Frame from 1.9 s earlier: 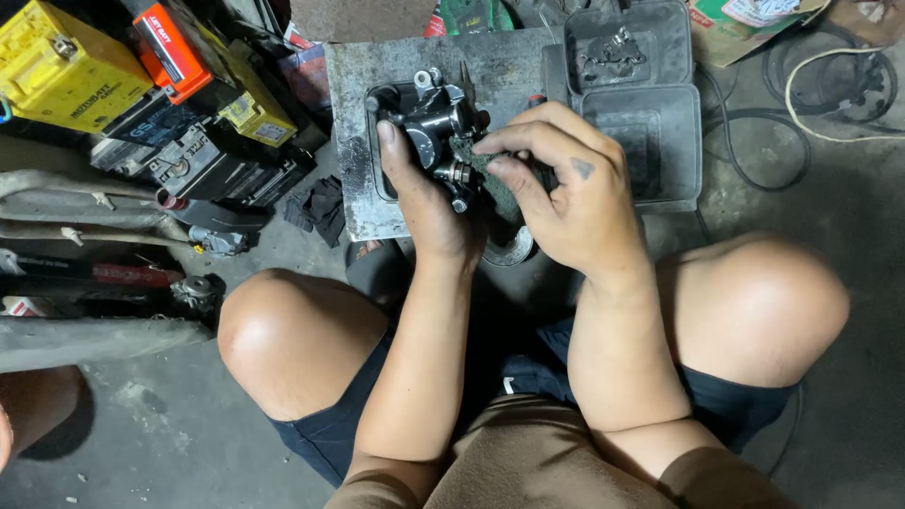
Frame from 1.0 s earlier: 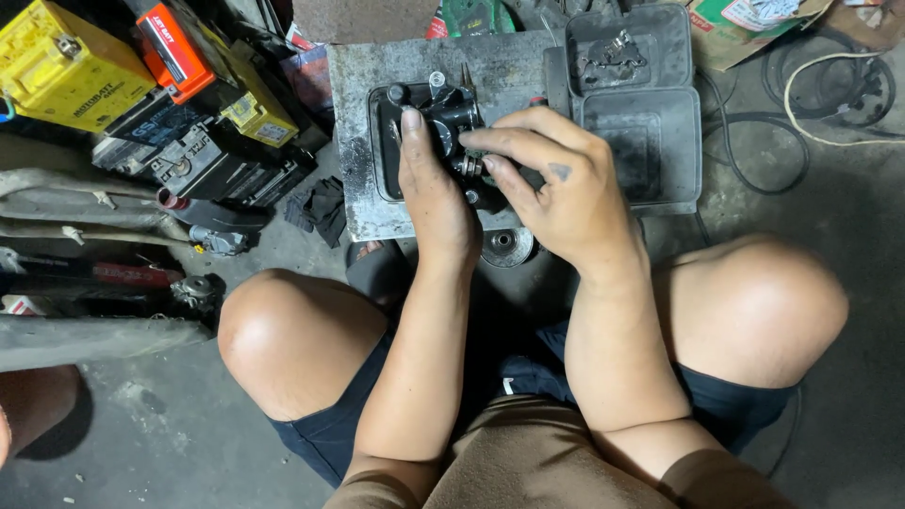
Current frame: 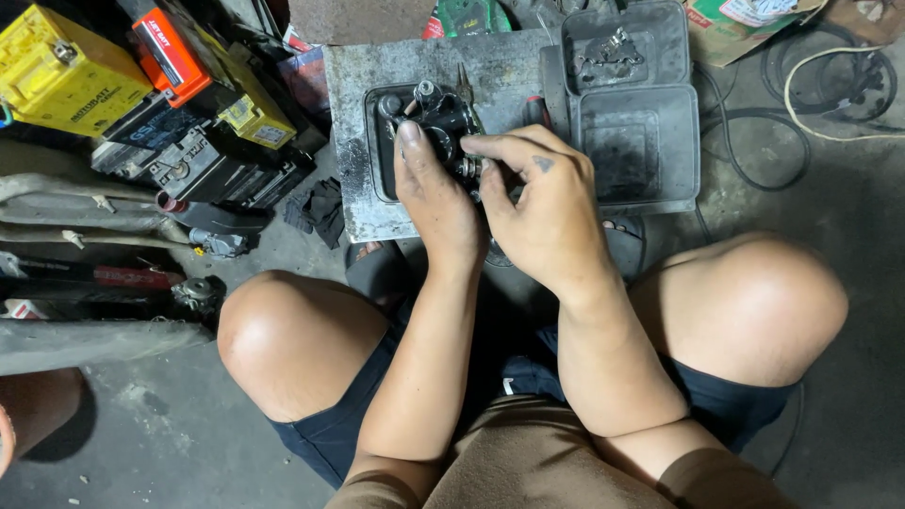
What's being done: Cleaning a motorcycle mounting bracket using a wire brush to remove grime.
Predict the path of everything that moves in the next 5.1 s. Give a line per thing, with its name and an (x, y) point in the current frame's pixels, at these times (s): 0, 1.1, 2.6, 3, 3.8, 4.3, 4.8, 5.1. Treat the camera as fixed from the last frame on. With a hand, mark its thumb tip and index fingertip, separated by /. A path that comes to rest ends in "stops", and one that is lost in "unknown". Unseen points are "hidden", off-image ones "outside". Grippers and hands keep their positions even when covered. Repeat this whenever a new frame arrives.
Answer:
black brake caliper: (443, 134) (440, 137) (483, 149) (480, 151) (480, 156) (481, 154) (470, 145) (450, 138)
green scouring pad: hidden (502, 175) (531, 181) (529, 185) (545, 178) (534, 189) (536, 167) (511, 188)
left hand: (405, 136)/(446, 125) (378, 132)/(433, 106) (453, 150)/(491, 95) (449, 149)/(488, 94) (437, 158)/(487, 111) (448, 156)/(485, 93) (417, 127)/(463, 95) (390, 130)/(434, 110)
right hand: (492, 172)/(470, 141) (511, 164)/(497, 129) (536, 156)/(520, 142) (531, 158)/(521, 138) (563, 150)/(551, 130) (542, 163)/(521, 151) (543, 139)/(540, 119) (510, 166)/(500, 143)

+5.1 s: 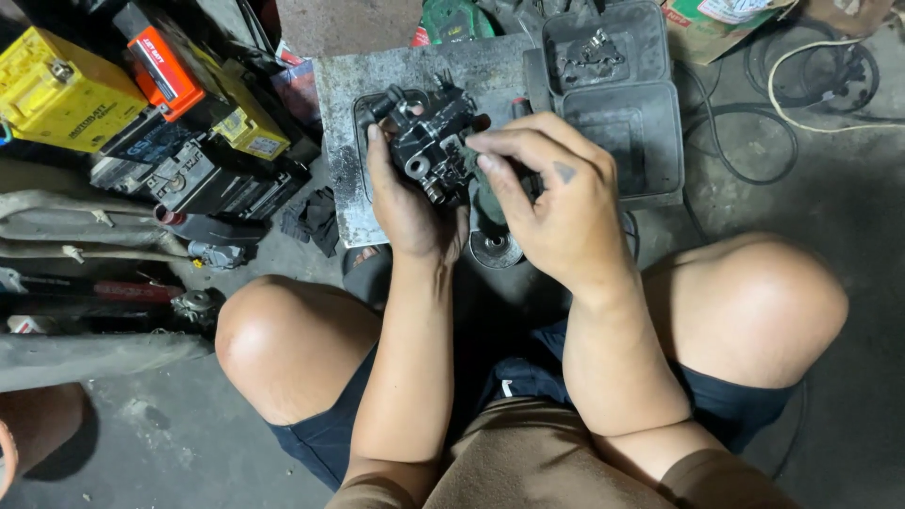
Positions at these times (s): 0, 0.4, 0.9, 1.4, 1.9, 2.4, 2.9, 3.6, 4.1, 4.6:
black brake caliper: (431, 140) (429, 143) (417, 155) (420, 150) (415, 149) (413, 150) (404, 154) (407, 154) (402, 162) (408, 168)
green scouring pad: (488, 184) (478, 182) (476, 180) (476, 172) (478, 170) (475, 173) (465, 181) (472, 183) (471, 179) (480, 175)
left hand: (373, 135)/(414, 114) (371, 144)/(411, 118) (364, 170)/(388, 131) (366, 164)/(392, 125) (362, 171)/(388, 135) (359, 161)/(394, 121) (348, 176)/(383, 131) (357, 179)/(382, 135) (357, 191)/(375, 147) (358, 198)/(389, 153)
right hand: (485, 163)/(475, 141) (482, 150)/(482, 122) (475, 170)/(472, 134) (469, 164)/(473, 132) (458, 162)/(455, 139) (463, 171)/(460, 137) (460, 177)/(461, 148) (464, 175)/(464, 150) (464, 174)/(463, 150) (466, 173)/(463, 170)

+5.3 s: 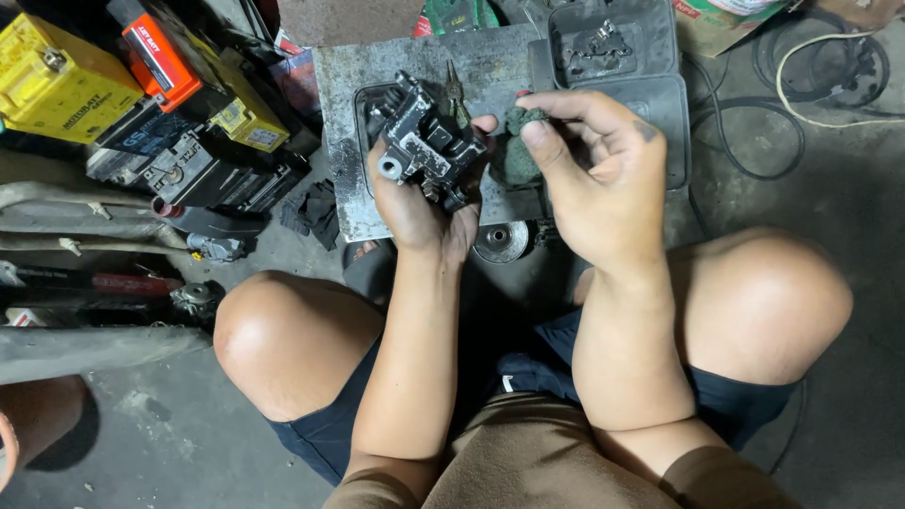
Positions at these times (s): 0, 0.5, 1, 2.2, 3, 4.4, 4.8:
black brake caliper: (430, 144) (435, 142) (435, 148) (471, 153) (477, 135) (604, 104) (596, 118)
green scouring pad: (519, 148) (496, 181) (517, 167) hidden hidden hidden hidden
left hand: (392, 132)/(427, 108) (376, 149)/(415, 115) (373, 132)/(415, 104) (436, 112)/(485, 123) (392, 127)/(461, 111) (503, 127)/(508, 118) (595, 206)/(519, 70)
right hand: (528, 134)/(527, 107) (491, 168)/(488, 138) (537, 129)/(532, 108) (540, 118)/(518, 118) (490, 128)/(510, 90) (665, 122)/(537, 98) (646, 125)/(540, 88)

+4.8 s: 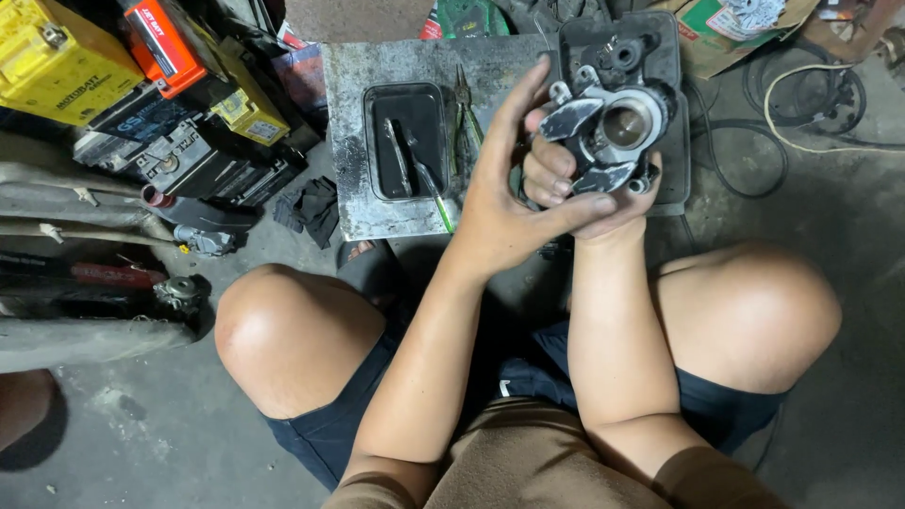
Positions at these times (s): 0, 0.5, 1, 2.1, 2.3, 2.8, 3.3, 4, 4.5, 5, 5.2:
black brake caliper: (611, 124) (569, 142) (556, 161) (540, 89) (518, 76) (504, 23) (512, 45) (510, 49) (520, 48) stops
small brush with green tip: (431, 189) (431, 189) (431, 189) (431, 189) (431, 189) (431, 189) (431, 189) (431, 189) (431, 189) (449, 210) (442, 199)
left hand: (607, 209)/(542, 73) (585, 217)/(527, 135) (494, 147)/(522, 145) (436, 122)/(431, 111) (436, 124)/(434, 115) (438, 118)/(439, 112) (446, 117)/(449, 112) (441, 116)/(442, 113) (372, 125)/(377, 124) (408, 174)/(376, 166) (397, 169)/(382, 176)
right hand: (659, 133)/(558, 92) (601, 178)/(544, 147) (658, 117)/(587, 72) (531, 97)/(522, 72) (495, 100)/(511, 67) (523, 59)/(537, 22) (553, 58)/(526, 16) (550, 40)/(518, 7) (461, 136)/(472, 121) (439, 220)/(447, 214) (449, 210)/(456, 175)

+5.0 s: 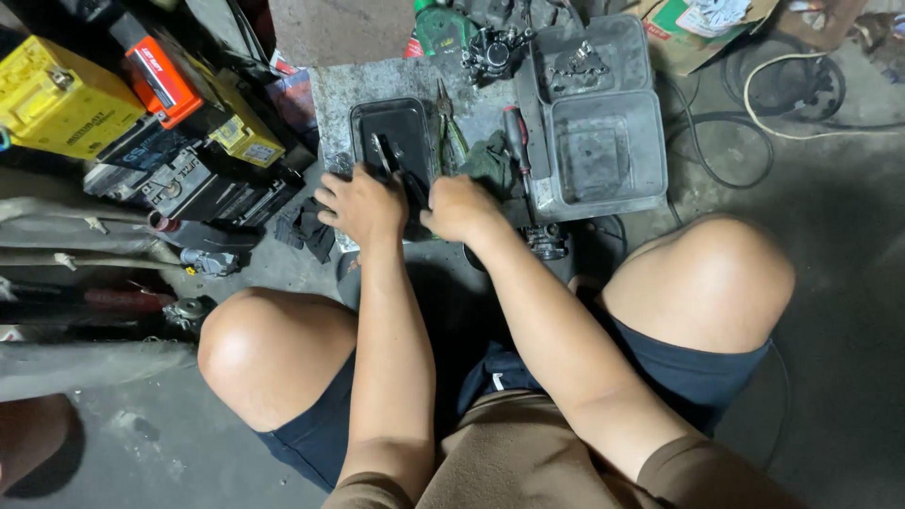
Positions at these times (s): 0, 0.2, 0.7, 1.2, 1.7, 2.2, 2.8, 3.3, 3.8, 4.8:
small brush with green tip: (420, 195) (415, 181) (430, 169) (410, 133) (399, 143) (400, 129) (399, 131) (405, 126) (401, 145) (415, 134)
flat dark metal bracket: (383, 156) (375, 154) (364, 154) (380, 149) (375, 151) (374, 140) (374, 141) (372, 136) (371, 135) (370, 121)
left hand: (397, 178)/(367, 173) (386, 175)/(373, 182) (359, 165)/(361, 173) (352, 156)/(382, 171) (342, 156)/(375, 168) (347, 155)/(378, 166) (348, 154)/(381, 166) (346, 149)/(380, 165) (325, 155)/(375, 158) (371, 140)/(399, 163)
right hand: (425, 217)/(433, 212) (436, 208)/(441, 176) (470, 194)/(465, 176) (441, 151)/(438, 155) (433, 167)/(420, 165) (431, 154)/(420, 152) (432, 155)/(418, 149) (437, 153)/(427, 145) (433, 161)/(421, 158) (438, 162)/(428, 168)

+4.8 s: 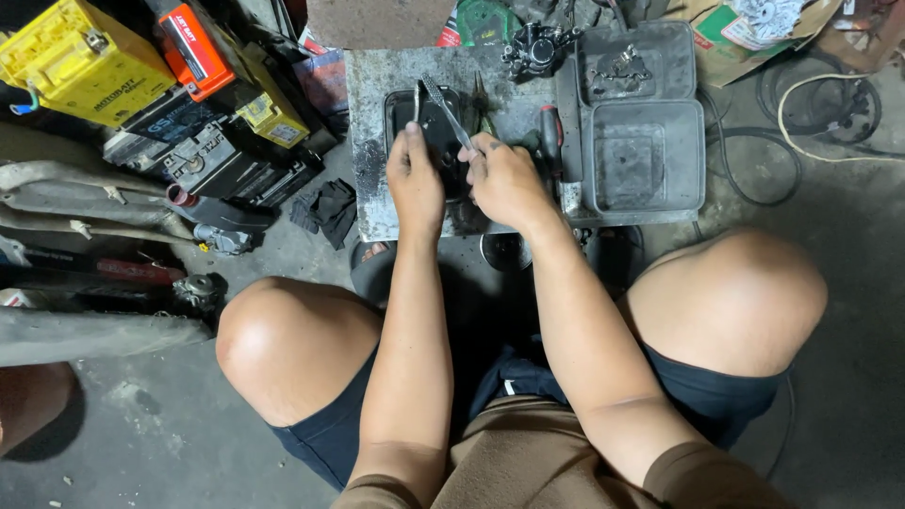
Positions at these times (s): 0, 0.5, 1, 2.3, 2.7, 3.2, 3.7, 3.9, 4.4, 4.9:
small brush with green tip: (455, 124) (459, 121) (461, 112) (461, 123) (476, 125) (475, 134) (481, 124) (474, 130) (467, 119) (472, 117)
flat dark metal bracket: (417, 107) (425, 109) (424, 110) (426, 117) (442, 124) (433, 123) (432, 126) (434, 123) (414, 114) (405, 109)
left hand: (409, 127)/(436, 153) (428, 131)/(453, 139) (424, 129)/(444, 143) (418, 133)/(443, 170) (436, 131)/(450, 172) (425, 130)/(442, 172) (426, 134)/(439, 174) (426, 134)/(441, 176) (402, 130)/(440, 138) (394, 120)/(429, 133)
right hand: (477, 156)/(465, 161) (484, 151)/(461, 123) (490, 144)/(464, 111) (497, 156)/(466, 127) (519, 159)/(484, 132) (517, 161)/(489, 144) (522, 157)/(494, 138) (515, 158)/(487, 140) (501, 144)/(473, 114) (523, 131)/(499, 114)

